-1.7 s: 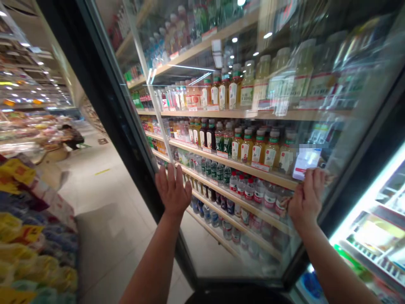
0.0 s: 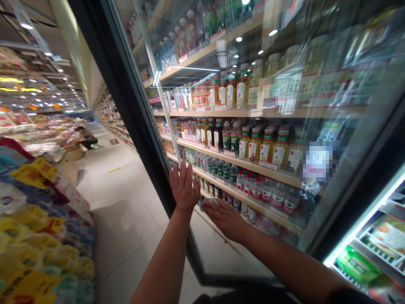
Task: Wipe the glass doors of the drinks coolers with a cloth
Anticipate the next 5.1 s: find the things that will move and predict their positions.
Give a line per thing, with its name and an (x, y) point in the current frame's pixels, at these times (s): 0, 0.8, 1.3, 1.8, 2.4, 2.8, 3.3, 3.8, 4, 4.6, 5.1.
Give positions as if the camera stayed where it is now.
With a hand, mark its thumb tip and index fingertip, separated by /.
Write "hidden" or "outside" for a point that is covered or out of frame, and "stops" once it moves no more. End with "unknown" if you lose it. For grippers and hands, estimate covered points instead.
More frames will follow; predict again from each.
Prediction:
small beige cloth: (210, 205) (255, 187) (297, 188) (331, 188) (348, 173) (319, 159) (274, 152) (224, 156) (211, 153) (214, 130) (255, 142)
right hand: (212, 219)/(203, 212) (254, 200)/(242, 188) (288, 197)/(290, 181) (318, 190)/(332, 174) (329, 179)/(353, 159) (304, 169)/(315, 147) (262, 167)/(261, 146) (222, 172)/(210, 152) (209, 173)/(196, 154) (211, 150)/(196, 127) (254, 156)/(244, 134)

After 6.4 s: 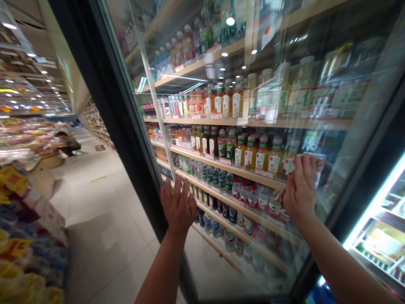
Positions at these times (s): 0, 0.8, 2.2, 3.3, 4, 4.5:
small beige cloth: (302, 171) (231, 176) (225, 177) (318, 186) (339, 190) (340, 187)
right hand: (290, 180)/(298, 161) (227, 190)/(216, 173) (221, 191)/(211, 173) (303, 190)/(313, 172) (326, 192)/(341, 174) (321, 189)/(339, 172)

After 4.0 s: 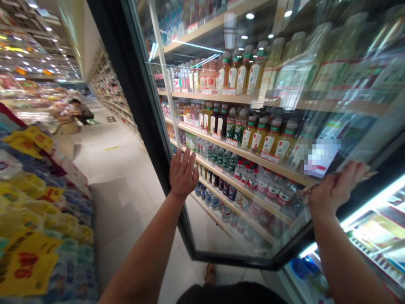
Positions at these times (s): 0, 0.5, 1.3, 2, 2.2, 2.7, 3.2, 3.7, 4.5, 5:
small beige cloth: (345, 179) (347, 176) (281, 163) (232, 150) (226, 150) (206, 197) (225, 187) (257, 179) (332, 186) (336, 163)
black-framed glass cooler door: (248, 114) (250, 113) (252, 115) (254, 117) (254, 117) (255, 117) (256, 117) (255, 118) stops
right hand: (330, 179)/(352, 164) (325, 176)/(350, 162) (267, 173)/(273, 154) (226, 162)/(218, 142) (220, 168)/(210, 149) (210, 207)/(197, 200) (229, 196)/(214, 187) (253, 192)/(245, 180) (319, 185)/(340, 173) (319, 164)/(339, 145)

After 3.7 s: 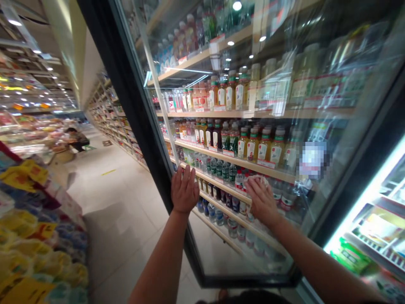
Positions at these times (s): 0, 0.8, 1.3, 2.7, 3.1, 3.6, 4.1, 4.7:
small beige cloth: (257, 186) (326, 183) (323, 161) (234, 172) (227, 168) (212, 158) (215, 148) (220, 158)
black-framed glass cooler door: (246, 130) (244, 130) (244, 132) (246, 130) (230, 123) (225, 122) (223, 121) (231, 123)
left hand: (196, 183)/(195, 170) (196, 183)/(194, 171) (195, 185)/(195, 173) (193, 183)/(194, 172) (198, 179)/(195, 168) (201, 180)/(198, 168) (207, 180)/(198, 167) (206, 180)/(197, 166)
right hand: (255, 199)/(246, 188) (314, 184)/(330, 170) (309, 165)/(321, 146) (236, 183)/(223, 168) (223, 177)/(212, 162) (206, 171)/(198, 156) (212, 166)/(202, 147) (220, 167)/(210, 149)

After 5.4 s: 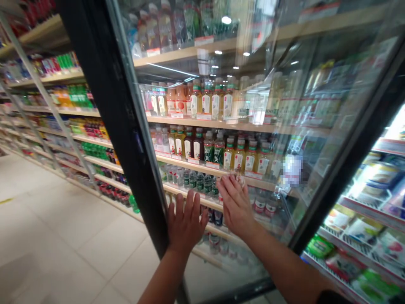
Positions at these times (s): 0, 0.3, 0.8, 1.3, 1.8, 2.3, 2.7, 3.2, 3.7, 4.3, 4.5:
small beige cloth: (232, 186) (262, 162) (289, 179) (311, 180) (328, 180) (299, 168) (239, 170) (219, 185) (216, 196) (231, 176) (234, 187)
black-framed glass cooler door: (237, 139) (231, 137) (229, 135) (228, 136) (235, 139) (240, 141) (244, 142) (245, 142) (246, 141) (243, 141) (242, 140)
right hand: (229, 197)/(220, 180) (250, 181)/(250, 159) (278, 182)/(286, 164) (302, 182)/(312, 165) (321, 179)/(333, 165) (285, 180)/(293, 160) (233, 192)/(226, 173) (215, 204)/(203, 188) (214, 207)/(200, 192) (226, 196)/(214, 178) (232, 197)/(221, 180)

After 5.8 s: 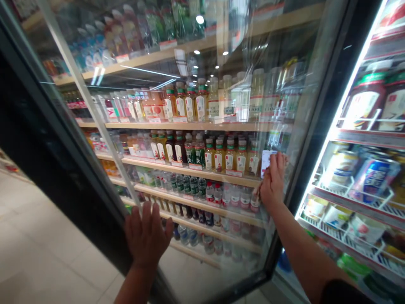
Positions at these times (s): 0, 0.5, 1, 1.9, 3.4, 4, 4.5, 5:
small beige cloth: (273, 170) (293, 174) (267, 177) (180, 193) (179, 208) (184, 184) (192, 186) (206, 190)
black-framed glass cooler door: (196, 139) (199, 140) (201, 140) (207, 146) (204, 151) (200, 147) (195, 140) (194, 139)
left hand: (170, 217)/(159, 207) (170, 218)/(158, 209) (170, 218)/(157, 208) (167, 217)/(151, 210) (170, 218)/(158, 206) stops
right hand: (267, 176)/(272, 159) (288, 173)/(296, 159) (259, 183)/(264, 166) (178, 212)/(163, 198) (179, 217)/(161, 207) (172, 210)/(162, 193) (185, 205)/(173, 188) (205, 200)/(193, 183)

